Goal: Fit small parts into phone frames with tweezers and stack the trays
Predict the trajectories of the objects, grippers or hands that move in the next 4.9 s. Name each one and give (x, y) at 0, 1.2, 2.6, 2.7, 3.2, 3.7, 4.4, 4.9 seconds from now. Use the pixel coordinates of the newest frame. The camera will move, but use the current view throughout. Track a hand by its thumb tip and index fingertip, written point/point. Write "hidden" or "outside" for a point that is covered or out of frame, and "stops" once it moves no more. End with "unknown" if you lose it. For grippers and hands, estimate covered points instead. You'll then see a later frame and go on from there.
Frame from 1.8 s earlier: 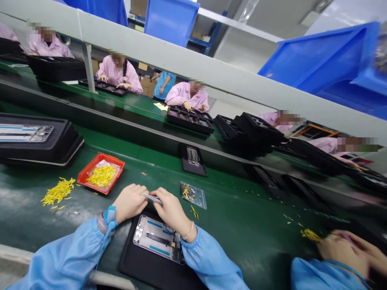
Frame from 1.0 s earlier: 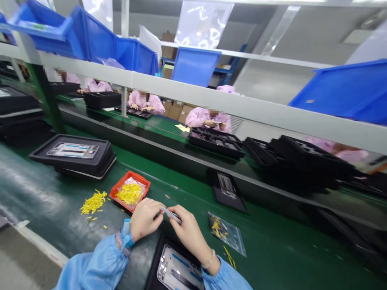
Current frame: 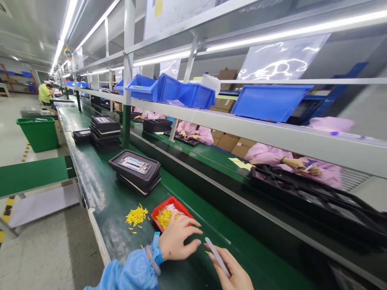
silver tweezers: (218, 258) (197, 236) outside outside outside outside outside outside
left hand: (197, 241)/(201, 237) (189, 230)/(191, 232) outside outside outside outside outside outside
right hand: (209, 256)/(203, 248) (198, 237)/(190, 232) outside outside outside outside outside outside

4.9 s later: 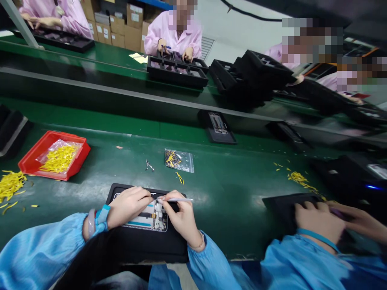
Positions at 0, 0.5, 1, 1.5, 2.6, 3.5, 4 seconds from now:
silver tweezers: (177, 200) (175, 202) (179, 193) (170, 196) (169, 196) (173, 196) (175, 198)
left hand: (149, 201)/(152, 203) (150, 204)/(151, 203) (150, 203)/(152, 204) (145, 198)/(147, 201) (138, 202)/(144, 202) (139, 202)/(145, 201) (139, 202)/(148, 201)
right hand: (162, 198)/(160, 203) (161, 200)/(159, 204) (163, 194)/(168, 190) (156, 198)/(160, 196) (154, 197)/(153, 200) (156, 198)/(159, 198) (159, 197)/(161, 199)

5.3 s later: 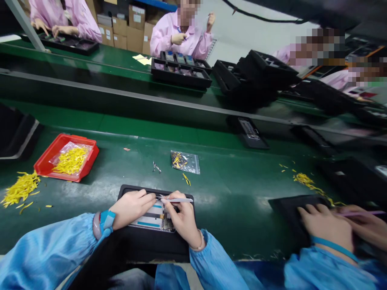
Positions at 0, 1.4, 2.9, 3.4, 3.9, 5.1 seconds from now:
silver tweezers: (177, 201) (208, 200) (206, 203) (202, 144) (181, 145) (156, 163)
black foam tray: (154, 224) (154, 224) (190, 202) (189, 131) (169, 112) (169, 112)
silver phone frame: (149, 214) (149, 214) (178, 200) (186, 123) (171, 108) (171, 108)
black foam tray: hidden hidden hidden outside outside (152, 207)
silver phone frame: hidden hidden hidden outside outside (155, 216)
right hand: (164, 200)/(164, 203) (192, 195)/(196, 192) (187, 212)/(183, 196) (192, 125)/(202, 141) (169, 150)/(167, 147) (155, 168)/(154, 170)

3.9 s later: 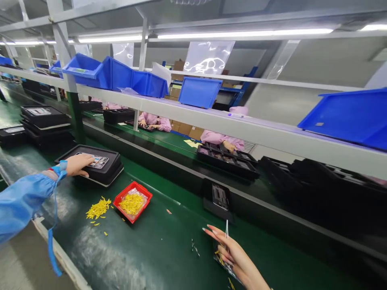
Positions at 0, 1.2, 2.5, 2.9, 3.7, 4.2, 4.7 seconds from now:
silver tweezers: (227, 234) (193, 242) (186, 280) (170, 257) (150, 194) stops
black foam tray: (88, 161) outside outside stops
silver phone frame: (91, 160) outside outside stops
small flex strip: hidden (179, 239) (179, 250) (168, 230) (139, 192) (141, 194) (141, 196)
left hand: (92, 159)/(93, 162) outside (181, 243)/(174, 249) (168, 228)/(166, 234) (134, 192)/(137, 193) (140, 197)/(142, 199) (139, 199)/(143, 199)
right hand: (212, 233)/(209, 229) (191, 249)/(189, 250) (192, 257)/(185, 252) (174, 237)/(169, 228) (147, 192)/(145, 196) (142, 194)/(141, 195) (143, 197)/(142, 197)

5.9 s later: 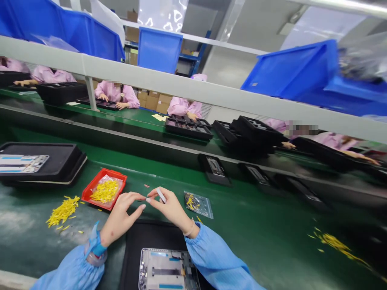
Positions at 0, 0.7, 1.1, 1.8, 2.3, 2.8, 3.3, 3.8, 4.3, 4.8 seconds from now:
silver tweezers: (161, 196) (202, 234) (204, 243) (201, 249) (199, 252) (229, 251) (199, 248) (194, 248) stops
small flex strip: (146, 199) (163, 228) (173, 246) (171, 245) (172, 248) (172, 247) (174, 253) stops
left hand: (142, 203)/(144, 202) (172, 273)/(177, 279) (171, 253)/(175, 261) (170, 254)/(174, 261) (168, 260)/(175, 263) (167, 264)/(177, 262) (165, 255)/(169, 261) (165, 252)/(168, 261) (163, 252)/(167, 262) (162, 267)/(167, 265)
right hand: (146, 200)/(147, 198) (201, 226)/(195, 241) (192, 248)/(192, 244) (188, 250)/(190, 253) (187, 253)/(188, 257) (206, 247)/(210, 245) (186, 249)/(192, 249) (182, 250)/(187, 250) (180, 252)/(181, 255) (180, 252)/(182, 254)

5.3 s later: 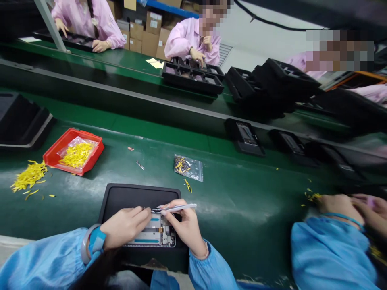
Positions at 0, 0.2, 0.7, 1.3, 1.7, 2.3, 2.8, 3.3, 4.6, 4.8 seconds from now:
silver tweezers: (177, 208) (176, 208) (173, 211) (180, 215) (177, 216) (175, 218) (173, 216) (201, 214) (190, 216) (189, 215)
silver phone frame: (146, 229) (146, 229) (146, 229) (146, 229) (146, 229) (146, 229) (146, 229) (146, 229) (142, 222) (141, 222)
left hand: (142, 220)/(150, 216) (142, 220)/(150, 215) (143, 219)/(150, 216) (145, 218)/(151, 214) (143, 219)/(150, 216) (144, 223)/(149, 218) (145, 219)/(149, 218) (147, 212)/(152, 213) (133, 212)/(150, 207) (133, 210)/(150, 206)
right hand: (162, 210)/(167, 210) (162, 210)/(166, 210) (160, 212)/(161, 214) (167, 212)/(168, 216) (164, 214)/(164, 219) (164, 217)/(163, 213) (162, 216)/(162, 215) (191, 211)/(193, 207) (179, 215)/(184, 220) (180, 214)/(184, 218)

